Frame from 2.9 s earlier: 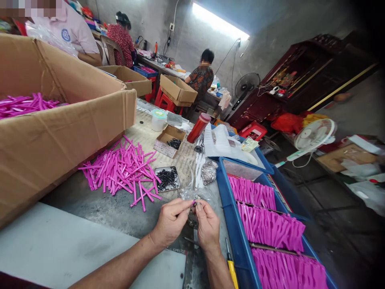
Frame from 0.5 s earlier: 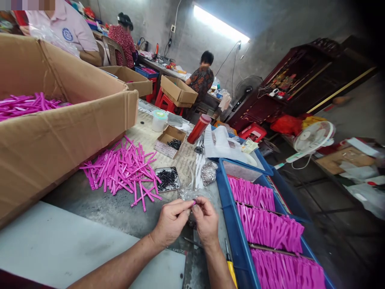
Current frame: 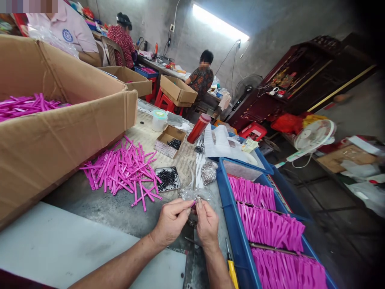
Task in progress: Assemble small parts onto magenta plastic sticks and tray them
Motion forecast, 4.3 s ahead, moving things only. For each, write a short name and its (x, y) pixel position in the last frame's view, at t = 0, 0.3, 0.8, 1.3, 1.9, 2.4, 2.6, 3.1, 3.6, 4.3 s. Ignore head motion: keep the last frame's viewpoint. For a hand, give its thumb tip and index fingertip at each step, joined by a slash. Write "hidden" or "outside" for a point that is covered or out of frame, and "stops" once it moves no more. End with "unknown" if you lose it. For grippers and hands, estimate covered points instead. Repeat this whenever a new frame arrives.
magenta plastic stick: (194, 204) (193, 203) (194, 204) (194, 204) (194, 204) (194, 204) (194, 204) (194, 204) (194, 206) (199, 219)
left hand: (189, 209)/(199, 204) (189, 209)/(199, 205) (189, 208)/(198, 205) (189, 209)/(198, 206) (190, 209)/(199, 204) (190, 209)/(199, 205) (190, 209)/(199, 205) (190, 210)/(199, 206) (192, 210)/(199, 206) (196, 229)/(207, 222)
right hand: (198, 204)/(193, 210) (196, 205)/(194, 208) (198, 205)/(194, 209) (196, 206)/(194, 205) (197, 205)/(194, 209) (196, 206)/(194, 208) (197, 206)/(195, 206) (197, 206)/(194, 209) (196, 207)/(194, 209) (201, 223)/(198, 222)

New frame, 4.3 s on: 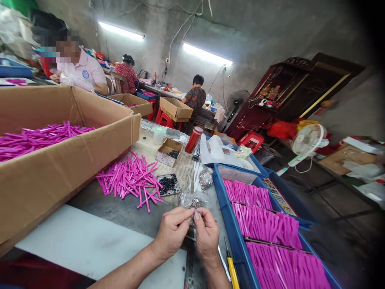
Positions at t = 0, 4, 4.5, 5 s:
left hand: (191, 217)/(199, 212) (76, 242)/(88, 236) (131, 197)/(132, 199) (139, 215)/(141, 216)

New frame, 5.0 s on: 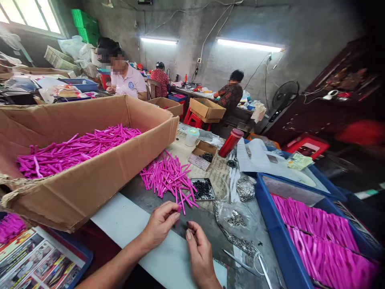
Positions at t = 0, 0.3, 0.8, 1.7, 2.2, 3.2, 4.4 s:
magenta plastic stick: (178, 209) (184, 217) (195, 223) (193, 205) (193, 203) stops
left hand: (179, 214)/(181, 216) (187, 216)/(186, 216) (193, 223)/(195, 222) (192, 208)/(195, 213) (191, 207)/(195, 211) (191, 203)/(192, 205) (192, 203)/(191, 206)
right hand: (189, 233)/(186, 226) (192, 230)/(187, 230) (208, 235)/(206, 240) (202, 195)/(200, 196) (205, 192)/(202, 194) (202, 201)/(202, 198) (199, 210)/(198, 214)

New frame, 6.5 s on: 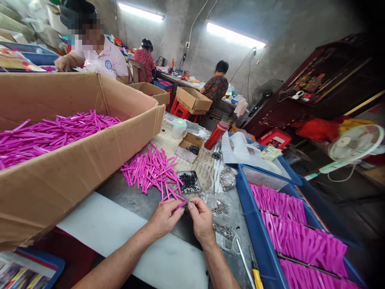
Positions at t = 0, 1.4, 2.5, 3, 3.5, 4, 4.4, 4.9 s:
right hand: (190, 203)/(188, 205) (190, 205)/(189, 206) (191, 204)/(190, 205) (190, 205)/(189, 206) (187, 206)/(186, 208) (187, 209)/(185, 214) (191, 207)/(191, 211) (191, 206)/(189, 209)

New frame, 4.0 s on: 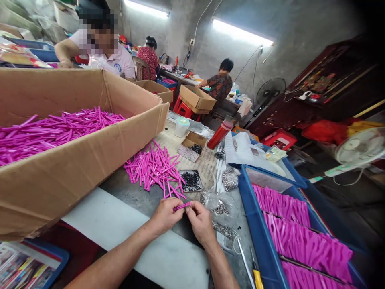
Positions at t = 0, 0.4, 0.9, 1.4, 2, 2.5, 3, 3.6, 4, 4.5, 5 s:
left hand: (180, 208)/(180, 216) (182, 207)/(183, 211) (181, 206)/(183, 213) (182, 207)/(183, 212) (183, 205)/(183, 212) (183, 205)/(185, 207) stops
right hand: (188, 207)/(186, 212) (193, 205)/(192, 209) (193, 205)/(191, 208) (192, 205)/(191, 208) (196, 204)/(194, 204) (235, 204)/(230, 201) (221, 209)/(217, 211) (223, 204)/(219, 209) (194, 225)/(191, 227) (198, 221)/(194, 224) (194, 221)/(191, 224)

